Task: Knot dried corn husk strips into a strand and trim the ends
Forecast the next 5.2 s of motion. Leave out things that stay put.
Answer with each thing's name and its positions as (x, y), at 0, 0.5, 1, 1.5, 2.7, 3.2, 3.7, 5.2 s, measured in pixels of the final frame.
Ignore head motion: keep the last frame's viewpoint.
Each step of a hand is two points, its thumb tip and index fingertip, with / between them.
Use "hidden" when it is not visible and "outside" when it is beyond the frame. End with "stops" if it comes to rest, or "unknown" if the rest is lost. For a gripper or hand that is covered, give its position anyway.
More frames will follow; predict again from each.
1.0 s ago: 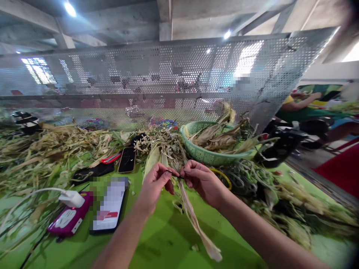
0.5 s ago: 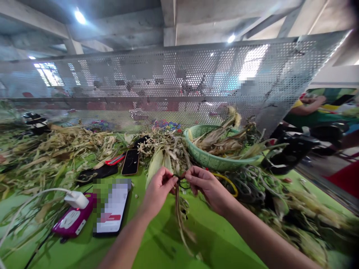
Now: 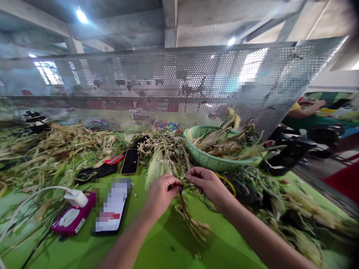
left hand: (181, 186)/(185, 187) (179, 186)/(179, 187) (181, 182)/(181, 183) (179, 181)/(177, 181) (178, 182)/(181, 181) (180, 182)/(179, 181) (179, 181)/(177, 183) (181, 181)/(180, 185)
right hand: (185, 176)/(187, 179) (182, 186)/(182, 188) (183, 185)/(180, 188) (180, 186)/(181, 178) (184, 182)/(182, 184) (183, 182)/(182, 185) (182, 181)/(182, 185) (193, 167)/(194, 173)

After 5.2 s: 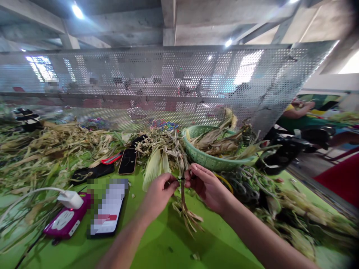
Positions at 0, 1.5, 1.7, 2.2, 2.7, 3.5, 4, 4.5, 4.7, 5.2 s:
bundle of dried corn husk strips: (182, 185) (179, 183) (177, 183) (176, 184) (176, 185) (176, 183) (174, 177) (177, 183) (167, 178) (159, 171)
red and yellow handled scissors: (224, 183) (224, 183) (224, 183) (224, 183) (224, 183) (224, 183) (224, 183) (224, 183) (224, 183) (207, 178)
thin black cord: (181, 180) (180, 178) (178, 178) (178, 180) (178, 181) hidden hidden (183, 195) (188, 194) (176, 195)
left hand: (180, 181)/(179, 185) (175, 178)/(177, 178) (179, 180)/(181, 181) (179, 180)/(178, 183) (176, 179)/(177, 184) (179, 180)/(177, 185) (176, 178)/(174, 181) (178, 179)/(177, 186) (171, 173)/(170, 180) (163, 167)/(162, 172)
right hand: (192, 166)/(192, 173) (183, 173)/(185, 180) (182, 175)/(183, 182) (178, 180)/(182, 187) (180, 180)/(182, 185) (177, 180)/(179, 185) (175, 177)/(176, 183) (180, 194)/(186, 198) (202, 190)/(200, 189) (216, 186)/(208, 170)

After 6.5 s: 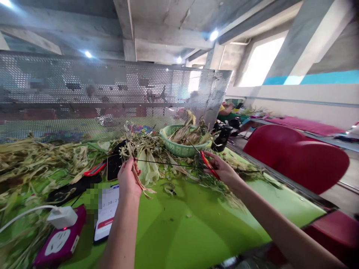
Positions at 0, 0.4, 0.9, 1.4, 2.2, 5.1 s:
bundle of dried corn husk strips: (134, 164) (135, 163) (135, 164) (142, 164) (148, 162) (162, 170)
red and yellow handled scissors: (207, 163) (205, 159) (222, 139) (197, 181) (177, 188) (194, 173)
thin black cord: (165, 164) (169, 169) (169, 172) (164, 175) (185, 175) hidden
left hand: (135, 157)/(135, 159) (137, 157)/(136, 161) (136, 157)/(135, 161) (142, 159)/(142, 158) (149, 157)/(147, 159) (163, 164)/(162, 169)
right hand: (205, 169)/(205, 152) (205, 165)/(204, 152) (214, 140)/(219, 129) (187, 180)/(179, 164) (167, 187)/(162, 180) (195, 163)/(195, 161)

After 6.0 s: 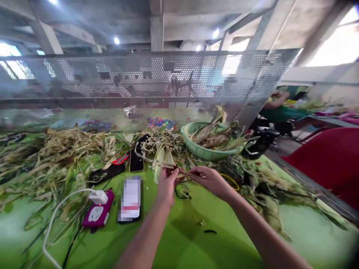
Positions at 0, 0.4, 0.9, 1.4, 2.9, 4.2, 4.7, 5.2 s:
bundle of dried corn husk strips: (177, 170) (186, 184) (193, 183) (192, 179) (193, 178) (198, 182) (187, 173) (185, 174)
thin black cord: hidden (203, 179) (205, 181) (200, 179) hidden (186, 180) hidden hidden
left hand: (179, 169)/(175, 167) (186, 171)/(188, 174) (197, 180)/(193, 181) (193, 177)/(191, 183) (193, 180)/(194, 184) (201, 190)/(204, 194) (188, 173)/(192, 178) (187, 174)/(189, 179)
right hand: (190, 175)/(187, 175) (209, 169)/(203, 169) (211, 166)/(210, 161) (207, 169)/(207, 174) (197, 177)/(198, 182) (199, 174)/(198, 174) (197, 177)/(194, 174) (191, 182)/(188, 182)

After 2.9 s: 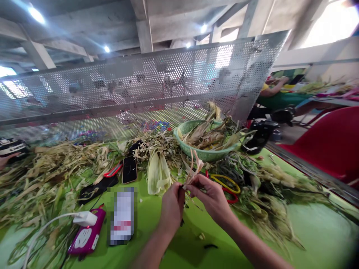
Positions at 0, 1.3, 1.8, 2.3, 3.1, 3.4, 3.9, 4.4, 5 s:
bundle of dried corn husk strips: (185, 187) (191, 190) (179, 181) (177, 183) (185, 183) (178, 181) (180, 184) (179, 183) (168, 182)
left hand: (186, 188)/(188, 192) (195, 199)/(199, 203) (179, 181)/(184, 186) (178, 182)/(182, 187) (185, 186)/(190, 192) (178, 182)/(181, 190) (181, 185)/(183, 193) (184, 188)/(185, 196) (168, 176)/(171, 186)
right hand: (187, 186)/(190, 191) (191, 181)/(191, 180) (189, 184)/(185, 181) (182, 192)/(180, 192) (189, 180)/(196, 187) (186, 182)/(190, 188) (186, 176)/(185, 174) (176, 178)/(179, 182) (173, 177)/(178, 180)

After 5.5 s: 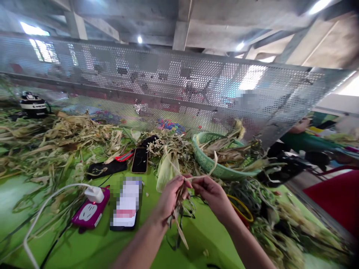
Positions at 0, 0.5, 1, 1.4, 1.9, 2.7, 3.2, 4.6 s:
bundle of dried corn husk strips: (182, 185) (181, 186) (177, 186) (175, 187) (176, 186) (178, 184) (188, 184) (193, 185)
left hand: (184, 177)/(190, 180) (184, 176)/(191, 181) (178, 173)/(184, 176) (178, 172)/(181, 175) (180, 174)/(183, 175) (184, 176)/(186, 176) (193, 184)/(194, 187) (195, 188)/(195, 193)
right hand: (193, 184)/(193, 185) (196, 190)/(193, 189) (207, 190)/(208, 176) (179, 213)/(181, 212) (183, 209)/(181, 208) (183, 202)/(182, 205) (200, 194)/(197, 196) (196, 186)/(196, 187)

